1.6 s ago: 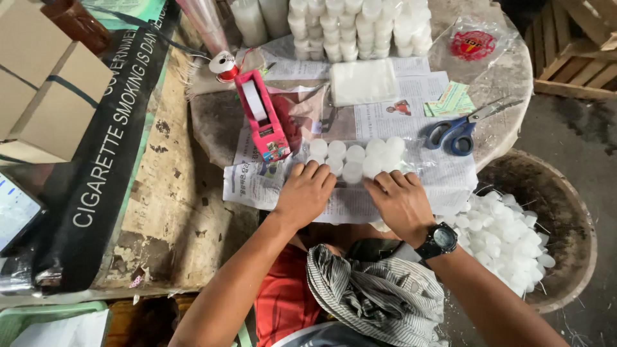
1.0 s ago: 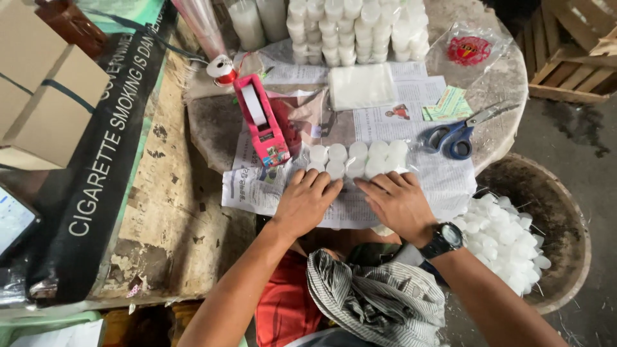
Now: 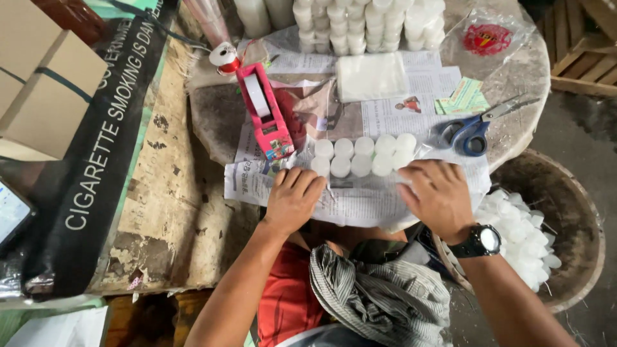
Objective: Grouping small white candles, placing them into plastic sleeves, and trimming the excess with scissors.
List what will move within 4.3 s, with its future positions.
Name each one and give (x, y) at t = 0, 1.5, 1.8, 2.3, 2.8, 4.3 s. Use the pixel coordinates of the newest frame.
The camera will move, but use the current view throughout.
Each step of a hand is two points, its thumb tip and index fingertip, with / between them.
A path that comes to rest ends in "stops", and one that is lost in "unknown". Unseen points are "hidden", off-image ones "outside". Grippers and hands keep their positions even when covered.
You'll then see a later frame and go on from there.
white candles in clear plastic sleeve: (362, 156) (356, 173) (359, 179) (359, 178) (362, 180) (356, 177)
left hand: (321, 186)/(320, 183) (308, 199)/(308, 196) (313, 205)/(310, 200) (308, 202)/(308, 199) (313, 203)/(311, 202) (319, 198)/(322, 198)
right hand: (399, 181)/(400, 170) (407, 193)/(404, 196) (405, 203)/(406, 200) (409, 196)/(408, 200) (429, 184)/(423, 171) (405, 193)/(399, 190)

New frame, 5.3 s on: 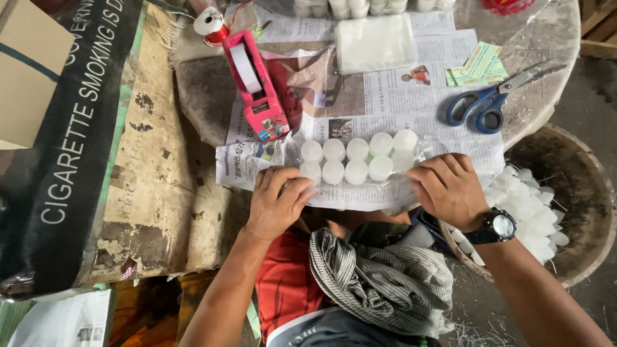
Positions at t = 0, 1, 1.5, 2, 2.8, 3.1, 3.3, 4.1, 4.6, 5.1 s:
white candles in clear plastic sleeve: (358, 159) (356, 158) (356, 158) (358, 156) (357, 160) (353, 159) (353, 159) (346, 161) stops
left hand: (312, 189)/(309, 180) (304, 180)/(298, 183) (302, 177)/(298, 178) (301, 168)/(295, 171) (307, 183)/(297, 180) (301, 178)/(291, 185) (297, 172)/(289, 179) (291, 169)/(282, 173) (292, 170)/(284, 171) (288, 165)/(279, 171)
right hand: (410, 179)/(412, 174) (404, 181)/(403, 160) (408, 171)/(399, 160) (409, 168)/(404, 162) (409, 167)/(402, 164) (406, 167)/(400, 164) (405, 167)/(400, 162) (399, 170)/(392, 166) stops

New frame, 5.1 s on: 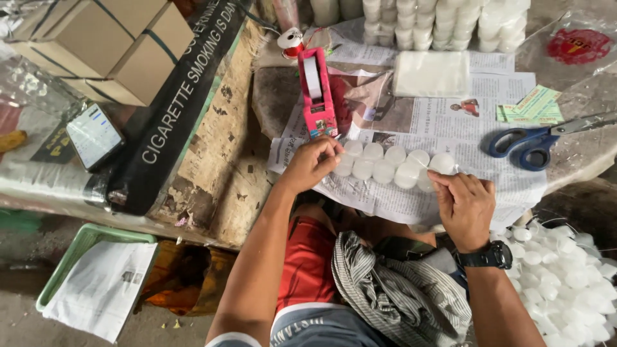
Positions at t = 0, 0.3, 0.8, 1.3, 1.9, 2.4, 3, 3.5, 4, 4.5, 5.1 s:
left hand: (338, 159)/(330, 163) (333, 162)/(323, 166) (344, 173)/(337, 170) (339, 172)/(336, 172) (339, 171)/(336, 172) (339, 173)/(333, 163) (342, 169)/(340, 163) (336, 170)/(334, 163) (317, 100)/(307, 106) (314, 101)/(307, 100) (322, 117)/(320, 121)
right hand: (437, 181)/(433, 180) (435, 178)/(429, 173) (417, 186)/(425, 181) (409, 194)/(418, 186) (429, 185)/(430, 184) (436, 187)/(437, 183) (440, 181)/(439, 179) stops

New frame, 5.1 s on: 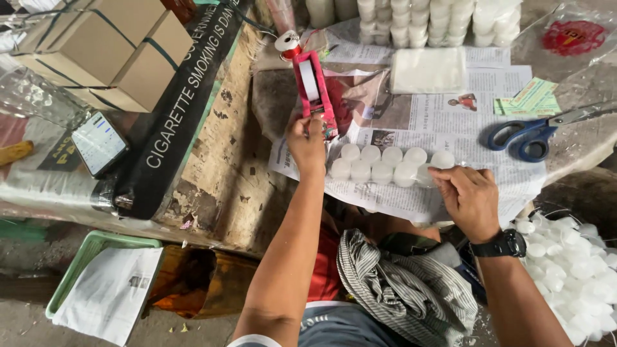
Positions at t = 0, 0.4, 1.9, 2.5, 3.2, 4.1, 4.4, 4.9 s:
left hand: (319, 118)/(318, 122) (307, 123)/(302, 124) (337, 173)/(334, 169) (338, 165)/(331, 166) (342, 179)/(338, 164) (303, 95)/(299, 95) (300, 107)/(302, 109) (321, 122)/(320, 125)

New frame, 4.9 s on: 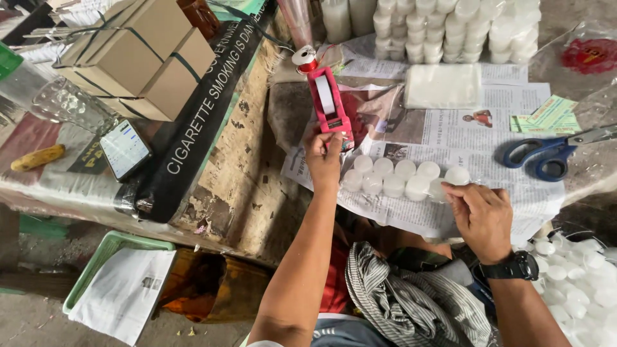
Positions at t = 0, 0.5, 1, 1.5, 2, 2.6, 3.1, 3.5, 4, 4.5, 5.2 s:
white candles in clear plastic sleeve: (401, 178) (402, 177) (404, 178) (414, 175) (415, 177) (412, 178) (410, 178) (409, 178) (400, 181) stops
left hand: (337, 135)/(337, 137) (333, 139)/(329, 142) (375, 205)/(375, 205) (404, 190)/(406, 190) (413, 198)/(405, 182) (409, 183)/(404, 179) (402, 174)/(397, 169) (400, 184)/(397, 168) (341, 140)/(327, 123) (319, 113)/(319, 114) (326, 143)/(324, 144)
right hand: (450, 195)/(444, 189) (451, 193)/(445, 188) (450, 194)/(452, 192) (459, 192)/(456, 189) (459, 196)/(456, 192) (456, 196)/(457, 194) (455, 194)/(456, 193) (455, 196)/(454, 193) (448, 198)/(444, 192) (448, 199)/(444, 194) (450, 197)/(450, 196)

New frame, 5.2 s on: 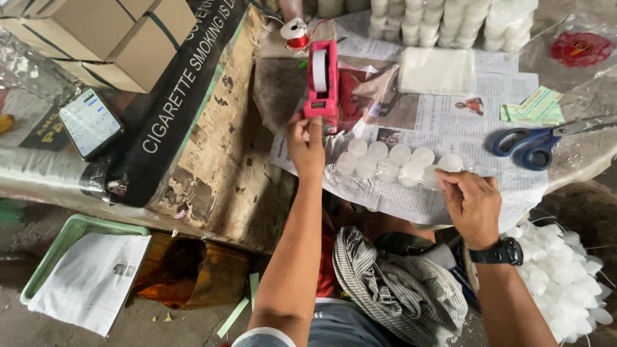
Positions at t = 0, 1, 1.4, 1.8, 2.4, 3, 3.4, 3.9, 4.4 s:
white candles in clear plastic sleeve: (394, 163) (418, 167) (423, 165) (417, 164) (411, 165) (412, 166) (417, 167) (418, 148) (428, 167)
left hand: (319, 122)/(316, 123) (447, 196)/(459, 194) (449, 183)/(452, 178) (449, 186)/(445, 168) (444, 173)/(437, 168) (430, 157)/(433, 154) (414, 189)/(414, 170) (386, 148)/(389, 131) (399, 144)/(406, 132)
right hand: (444, 181)/(443, 181) (459, 184)/(458, 181) (465, 179)/(465, 179) (456, 183)/(456, 180) (454, 184)/(457, 175) (454, 184)/(452, 167) (460, 188)/(447, 163) (492, 177)/(501, 155) (452, 233)/(460, 221)

